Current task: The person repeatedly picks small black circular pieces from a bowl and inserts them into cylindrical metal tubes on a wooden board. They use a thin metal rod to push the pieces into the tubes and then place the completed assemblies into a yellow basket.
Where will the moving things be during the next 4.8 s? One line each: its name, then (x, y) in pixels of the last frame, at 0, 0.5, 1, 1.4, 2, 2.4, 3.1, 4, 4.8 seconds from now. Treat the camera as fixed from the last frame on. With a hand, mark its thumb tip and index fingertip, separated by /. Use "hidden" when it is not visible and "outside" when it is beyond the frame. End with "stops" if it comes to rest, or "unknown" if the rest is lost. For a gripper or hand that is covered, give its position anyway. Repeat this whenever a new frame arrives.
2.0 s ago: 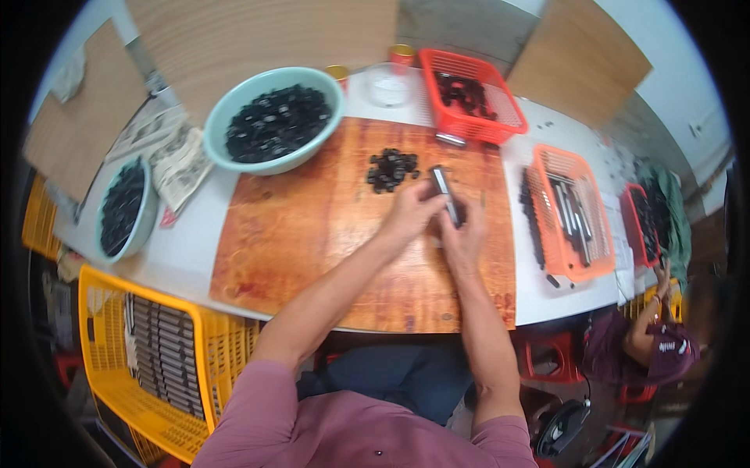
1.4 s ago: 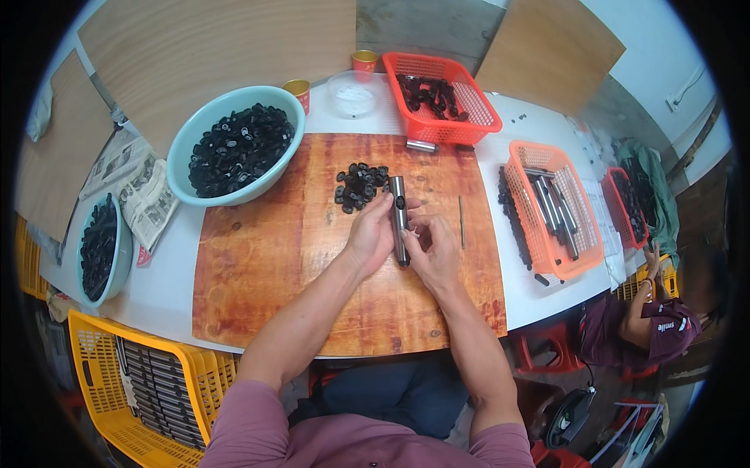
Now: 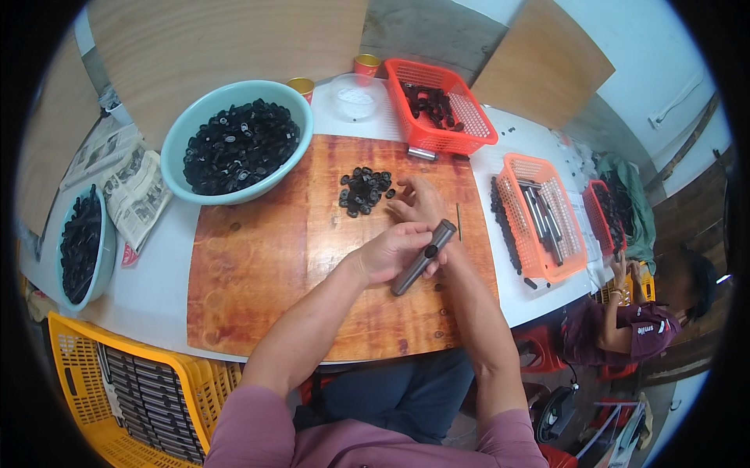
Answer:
metal tube with a side hole: (424, 256) (411, 229) (403, 225) (406, 227) (411, 230) (407, 224) (408, 226) (404, 247) (416, 223)
small black round piece: (390, 193) (402, 202) (414, 212) (426, 204) (446, 206) (422, 210) (415, 209) hidden hidden
left hand: (430, 232)/(447, 237) (406, 197)/(420, 199) (397, 199)/(409, 200) (402, 200)/(414, 199) (404, 207)/(424, 205) (403, 202)/(419, 196) (404, 203)/(417, 196) (414, 216)/(423, 231) (422, 221)/(424, 226)
right hand: (394, 201)/(400, 187) (420, 206)/(416, 206) (415, 218)/(417, 210) (428, 211)/(431, 199) (443, 215)/(456, 199) (426, 219)/(433, 202) (420, 219)/(422, 204) (423, 208)/(420, 198) (437, 201)/(433, 187)

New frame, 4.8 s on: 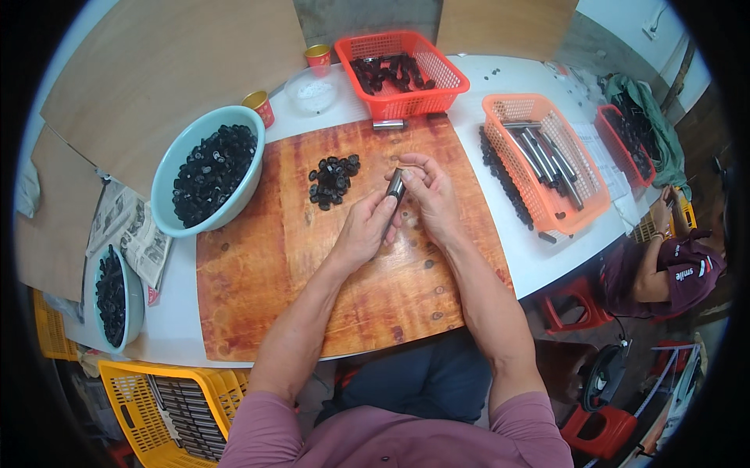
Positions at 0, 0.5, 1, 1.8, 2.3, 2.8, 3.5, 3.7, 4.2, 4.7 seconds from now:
metal tube with a side hole: (390, 201) (358, 214) (361, 224) (368, 230) (365, 232) (366, 235) (365, 236) (354, 215) (215, 330) (161, 421)
left hand: (394, 197)/(403, 202) (359, 221)/(352, 212) (365, 236)/(360, 215) (370, 240)/(368, 222) (370, 242)/(364, 223) (371, 242)/(367, 226) (371, 244)/(367, 229) (356, 218)/(356, 213) (199, 310)/(209, 303) (159, 416)/(157, 412)
right hand: (404, 173)/(401, 158) (379, 188)/(377, 189) (380, 208)/(376, 202) (367, 190)/(373, 188) (367, 186)/(381, 160) (367, 189)/(381, 182) (369, 190)/(382, 179) (395, 168)/(397, 175) (402, 159)/(402, 170) (376, 199)/(380, 202)

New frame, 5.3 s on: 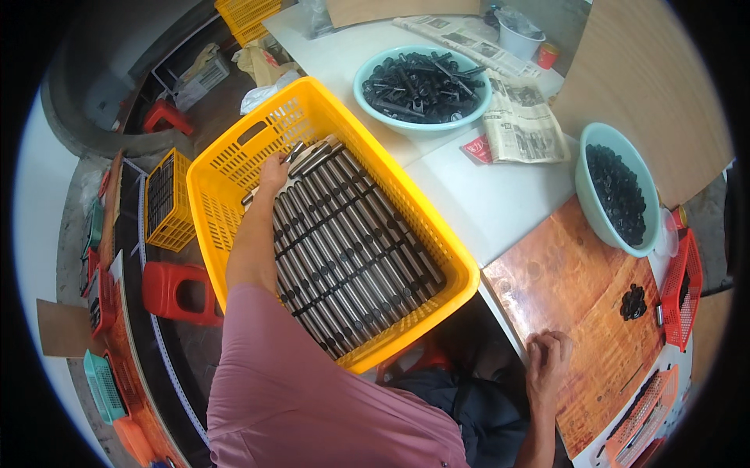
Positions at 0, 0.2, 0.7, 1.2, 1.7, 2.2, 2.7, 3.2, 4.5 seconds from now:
metal tube with a side hole: (274, 172) (279, 166) (309, 145) (303, 145) (295, 133) (303, 148) (312, 146) stops
left hand: (286, 164)/(283, 158) (292, 159)/(288, 154) (307, 149)/(305, 141) (297, 151)/(298, 141) (290, 130)/(272, 130) (295, 145)/(280, 149) (291, 154)/(286, 159) (297, 157)/(294, 153) (299, 151)/(297, 146)

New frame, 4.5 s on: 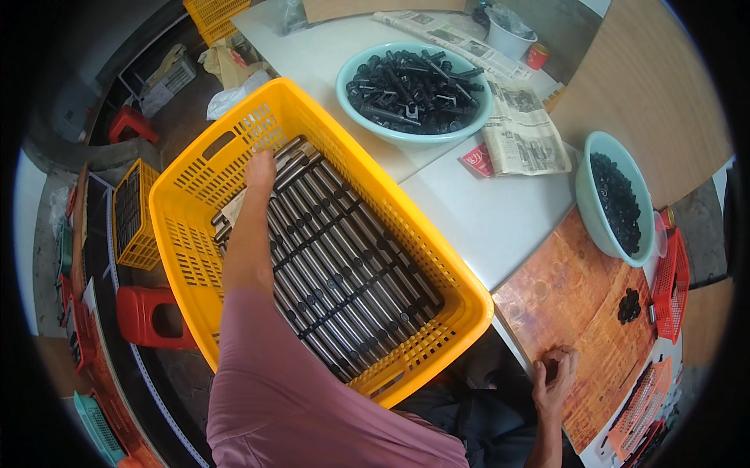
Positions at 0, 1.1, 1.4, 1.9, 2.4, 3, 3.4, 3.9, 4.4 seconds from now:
left hand: (271, 161)/(268, 156) (266, 165)/(261, 162) (271, 171)/(267, 164) (267, 168)/(265, 159) (267, 168)/(263, 161) (258, 166)/(256, 161) (240, 183)/(242, 174) (215, 173)/(218, 167) (229, 168)/(232, 157)

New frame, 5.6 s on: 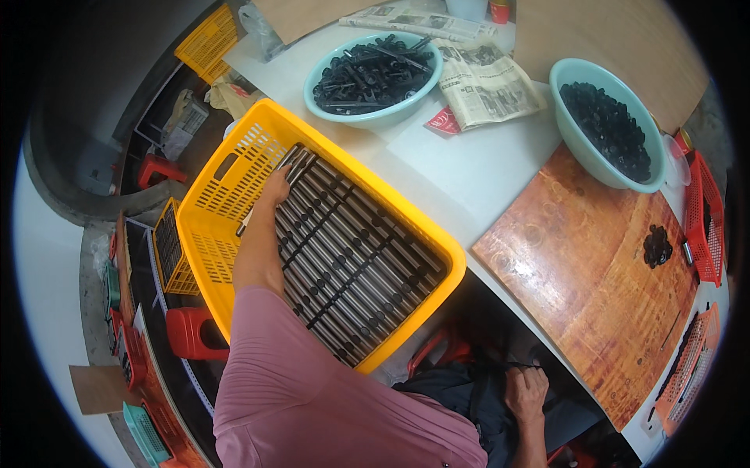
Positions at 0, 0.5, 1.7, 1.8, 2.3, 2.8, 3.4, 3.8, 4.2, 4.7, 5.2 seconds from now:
left hand: (281, 181)/(289, 164) (293, 170)/(292, 159) (289, 174)/(292, 161) (290, 173)/(292, 161) (291, 168)/(287, 160) (287, 172)/(279, 172) (257, 189)/(259, 185) (282, 181)/(277, 173) (282, 187)/(274, 182) (283, 181)/(279, 173) (264, 184)/(263, 180)

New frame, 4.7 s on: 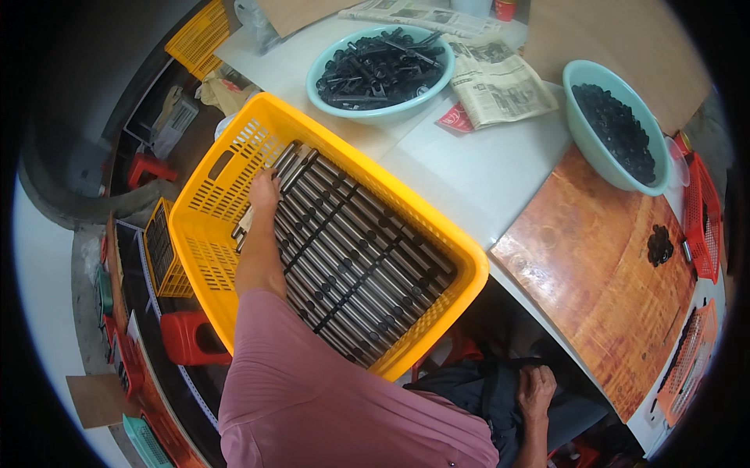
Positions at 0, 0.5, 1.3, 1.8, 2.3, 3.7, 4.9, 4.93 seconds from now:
left hand: (279, 179)/(275, 171) (260, 182)/(258, 178) (270, 186)/(268, 175) (287, 177)/(287, 170) (285, 184)/(294, 166) (307, 84)/(309, 73) (651, 220)/(652, 217) (651, 219)/(652, 216)
right hand: (524, 374)/(528, 372) (525, 373)/(528, 372) (525, 373)/(528, 372) (525, 375)/(528, 374) (525, 376)/(529, 375) (533, 378)/(537, 374) (668, 395)/(671, 391) (666, 394)/(669, 390)

